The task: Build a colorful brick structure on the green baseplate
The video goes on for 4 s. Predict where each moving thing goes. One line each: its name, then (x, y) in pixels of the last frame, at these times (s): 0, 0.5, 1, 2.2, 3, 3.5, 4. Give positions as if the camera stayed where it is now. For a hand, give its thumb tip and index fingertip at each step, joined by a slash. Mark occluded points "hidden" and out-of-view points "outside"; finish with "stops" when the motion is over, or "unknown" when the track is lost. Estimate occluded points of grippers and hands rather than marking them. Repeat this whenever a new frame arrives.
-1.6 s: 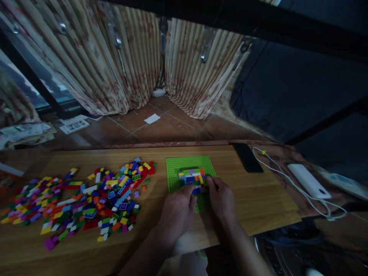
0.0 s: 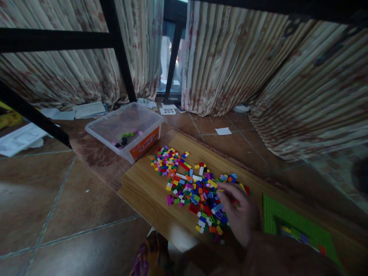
long white brick: (197, 179) (198, 177) hidden (329, 270) (324, 266) (322, 264) (318, 264)
left hand: (314, 262)/outside (331, 262)/(333, 267) (304, 234)/(312, 240) (316, 265)/(314, 269) (316, 263)/(313, 267) (312, 260)/(308, 268) (315, 253)/(320, 254)
right hand: (221, 192)/(217, 187) (197, 178)/(195, 179) (287, 230)/(272, 220) outside (334, 265)/(324, 260) (330, 264)/(320, 259) outside/(340, 269)

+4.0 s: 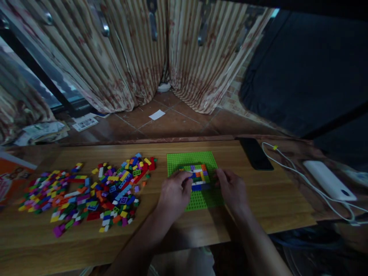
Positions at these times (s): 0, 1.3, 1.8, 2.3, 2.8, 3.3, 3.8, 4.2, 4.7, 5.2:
long light blue brick: (123, 192) (123, 192) hidden hidden hidden (203, 189) (204, 185) stops

